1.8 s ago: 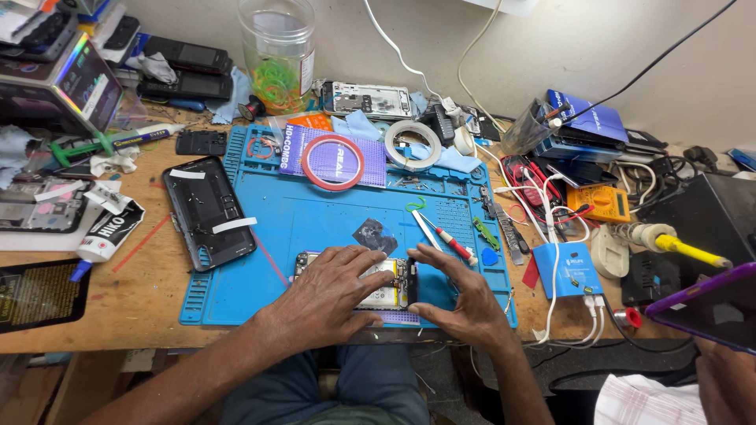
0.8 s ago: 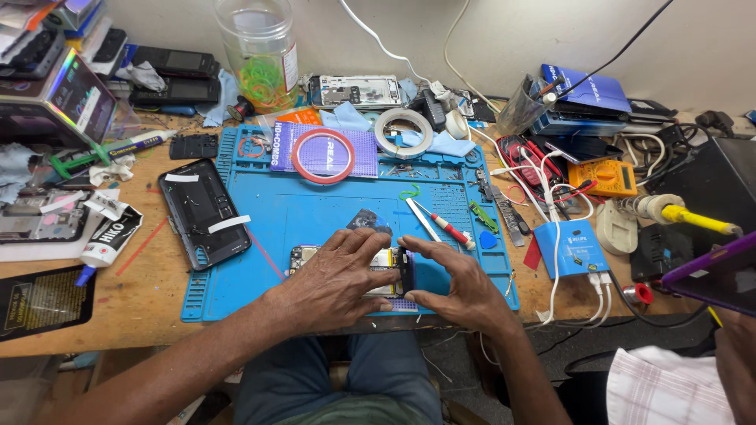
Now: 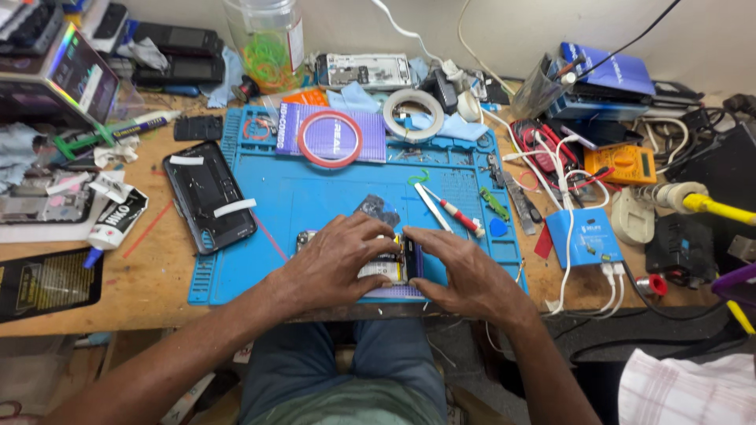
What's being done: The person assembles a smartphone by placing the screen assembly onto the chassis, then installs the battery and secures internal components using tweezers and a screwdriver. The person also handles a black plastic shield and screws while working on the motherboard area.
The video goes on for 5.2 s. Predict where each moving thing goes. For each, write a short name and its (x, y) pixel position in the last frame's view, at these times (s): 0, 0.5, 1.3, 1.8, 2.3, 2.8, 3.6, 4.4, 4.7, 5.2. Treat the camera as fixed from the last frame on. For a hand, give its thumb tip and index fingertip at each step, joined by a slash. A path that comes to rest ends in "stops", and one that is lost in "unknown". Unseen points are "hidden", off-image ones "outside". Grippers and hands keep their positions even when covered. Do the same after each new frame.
opened smartphone chassis with battery: (354, 259) (359, 261) (373, 262) (364, 287) (353, 257) (368, 257) (360, 257) (356, 266) (360, 265) (352, 263)
small black speaker cover: (410, 259) (412, 265) (425, 253) (421, 262) (409, 258) (421, 256) hidden hidden hidden hidden
red and white precision screwdriver: (461, 217) (461, 217) (461, 217) (461, 217) (461, 217) (461, 217) (478, 197) (287, 152) (280, 154) (411, 160)
left hand: (387, 288)/(397, 254) (385, 297)/(398, 243) (410, 287)/(417, 227) (423, 241)/(412, 252) (415, 235)/(405, 235) (423, 238)/(420, 232) (402, 306)/(413, 270) (409, 302)/(408, 280) (412, 303)/(412, 280) (392, 309)/(406, 280)
right hand: (415, 286)/(407, 229) (418, 288)/(405, 247) (423, 272)/(417, 255) (426, 271)/(412, 270) (469, 252)/(467, 234) (416, 296)/(419, 273) (481, 211)/(471, 189) (281, 169)/(280, 150) (277, 167)/(278, 152) (408, 168)/(436, 126)

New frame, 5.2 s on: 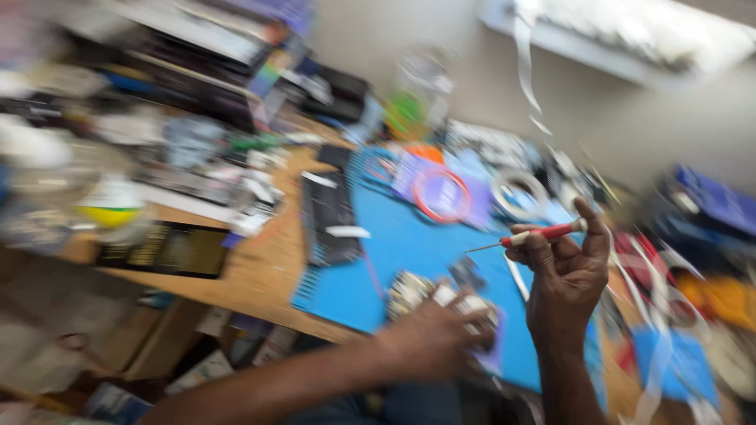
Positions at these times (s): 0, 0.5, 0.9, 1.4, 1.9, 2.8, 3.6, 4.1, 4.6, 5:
red and white precision screwdriver: (537, 234) (589, 345) (592, 345) (588, 340) (581, 337) (567, 333) (580, 329) (569, 326) (562, 325) (562, 330)
left hand: (472, 368)/(491, 342) (456, 370)/(494, 341) (452, 369)/(491, 342) (448, 374)/(495, 346) (448, 373)/(496, 347) (445, 369)/(494, 343) (444, 368)/(495, 345) (447, 367)/(497, 343) (446, 370)/(492, 342) (454, 374)/(491, 341)
right hand: (533, 240)/(568, 209) (558, 342)/(600, 325) (556, 340)/(597, 323) (549, 334)/(589, 317) (542, 333)/(581, 316) (511, 334)/(534, 304) (515, 322)/(529, 290) (513, 322)/(530, 291) (510, 322)/(526, 288) (511, 326)/(536, 290)

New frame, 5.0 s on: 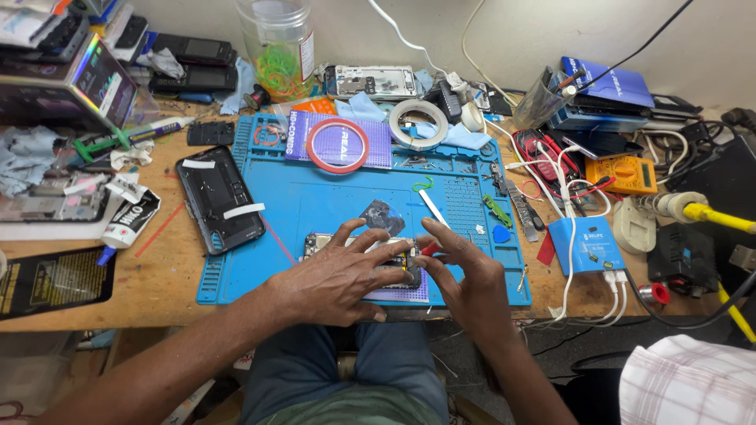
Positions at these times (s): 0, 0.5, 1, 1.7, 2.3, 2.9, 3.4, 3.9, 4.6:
red and white precision screwdriver: (428, 254) (343, 171) (209, 135) (221, 142) (418, 200) (440, 215) (434, 214) (441, 215) (427, 225)
black plastic motherboard shield: (210, 133) (210, 133) (210, 133) (210, 133) (210, 133) (210, 133) (210, 133) (210, 133) (266, 179)
black phone back cover with white tape strips: (221, 199) (221, 199) (221, 199) (221, 199) (221, 199) (221, 199) (236, 214) (257, 228) (257, 228)
left hand: (379, 324)/(407, 282) (399, 313)/(400, 270) (397, 290)/(410, 263) (398, 294)/(409, 268) (231, 278)/(226, 241) (150, 173)/(162, 153) (207, 162)/(209, 160) (165, 125)/(171, 110) (246, 180)/(257, 175)
right hand: (420, 262)/(431, 221) (340, 181)/(345, 134) (200, 141)/(196, 113) (215, 142)/(210, 110) (419, 196)/(439, 172) (444, 209)/(462, 206) (437, 219)/(454, 213) (442, 207)/(458, 200) (425, 226)/(434, 223)

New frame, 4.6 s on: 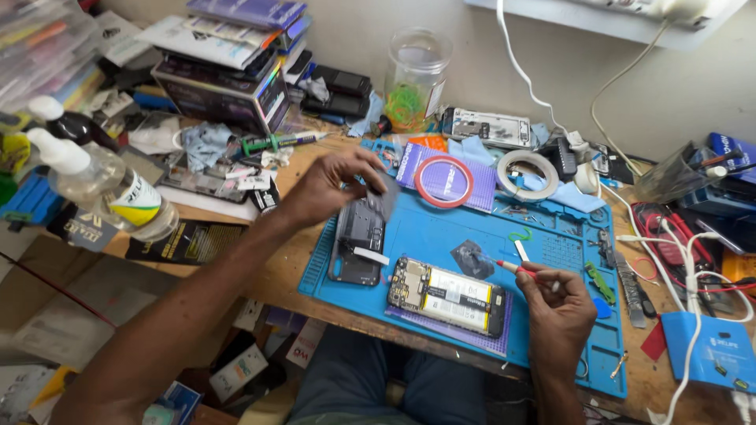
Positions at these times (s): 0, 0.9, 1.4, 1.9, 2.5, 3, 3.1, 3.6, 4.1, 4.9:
red and white precision screwdriver: (524, 273) (499, 280) stops
black plastic motherboard shield: (383, 196) (355, 234) (352, 232) (352, 232) (352, 232) (353, 235) (349, 230) (355, 235) (413, 254) (412, 286)
left hand: (366, 193)/(378, 191) (356, 253)/(373, 234) (396, 317)/(406, 278) (399, 321)/(409, 280) (401, 321)/(411, 283) (353, 237)/(352, 209) (352, 251)/(350, 208) (357, 236)/(361, 213) (391, 249)/(396, 233) (395, 269)/(401, 246)
right hand: (524, 273)/(533, 272) (440, 297)/(424, 279) (437, 309)/(425, 288) (444, 298)/(426, 283) (454, 292)/(433, 277) (410, 253)/(401, 236) (416, 256)/(408, 238) (420, 261)/(412, 239) (424, 247)/(418, 227) (431, 280)/(425, 260)

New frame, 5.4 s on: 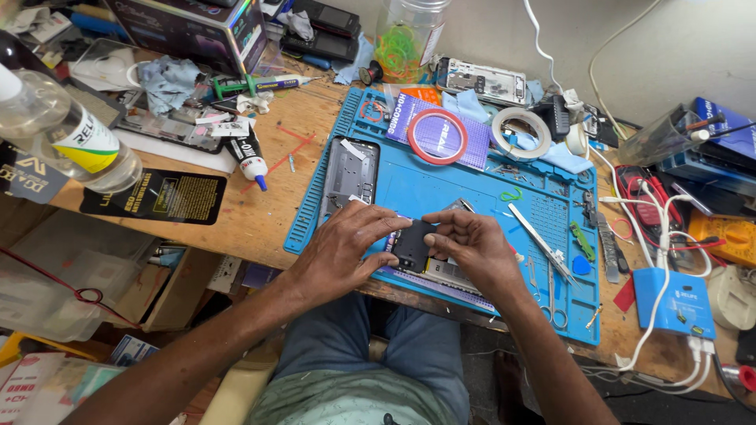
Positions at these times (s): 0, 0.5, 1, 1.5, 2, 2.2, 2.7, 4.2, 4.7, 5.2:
red and white precision screwdriver: (499, 241) (499, 241) (499, 241) (498, 238) (497, 235) (501, 235) (501, 266) (474, 270) (510, 262) (463, 268)
left hand: (392, 263)/(407, 221) (395, 265)/(408, 229) (396, 265)/(404, 232) (398, 266)/(416, 234) (390, 296)/(421, 259) (400, 266)/(421, 242) (454, 235)/(454, 232) (408, 236)/(412, 259) (407, 258)/(421, 242) (409, 266)/(411, 261)
right hand: (427, 240)/(422, 222) (418, 252)/(420, 224) (418, 276)/(423, 237) (448, 252)/(451, 221) (509, 246)/(508, 234) (514, 250)/(514, 235) (513, 277)/(514, 258) (478, 277)/(512, 253) (496, 272)/(559, 234) (452, 280)/(480, 244)

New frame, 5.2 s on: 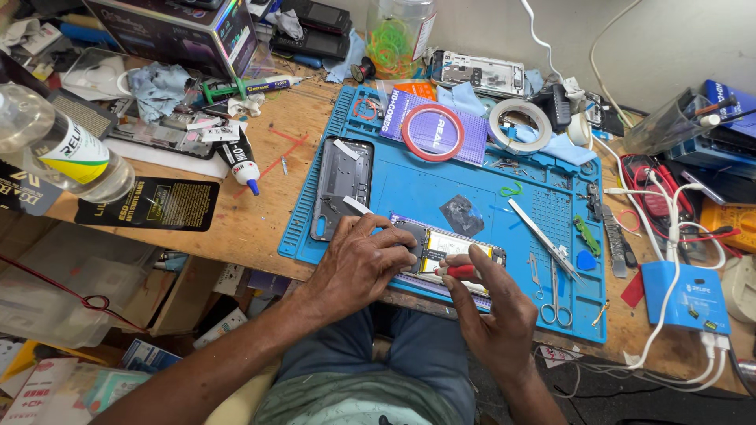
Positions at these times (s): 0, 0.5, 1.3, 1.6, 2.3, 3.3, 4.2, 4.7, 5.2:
red and white precision screwdriver: (458, 270) (447, 267) (443, 256) (429, 253) (433, 256) (436, 263) (376, 136) (456, 207) (452, 217)
left hand: (405, 269)/(407, 263) (404, 268)/(407, 261) (405, 270)/(414, 254) (405, 269)/(413, 252) (406, 266)/(415, 251) (402, 270)/(419, 254) (417, 300)/(412, 250) (410, 285)/(407, 255) (410, 285)/(405, 254)
right hand: (448, 282)/(475, 246) (437, 280)/(454, 244) (426, 266)/(430, 235) (424, 267)/(426, 237) (423, 267)/(428, 233) (446, 271)/(447, 243) (371, 138)/(377, 105) (455, 211)/(475, 175) (444, 222)/(467, 187)

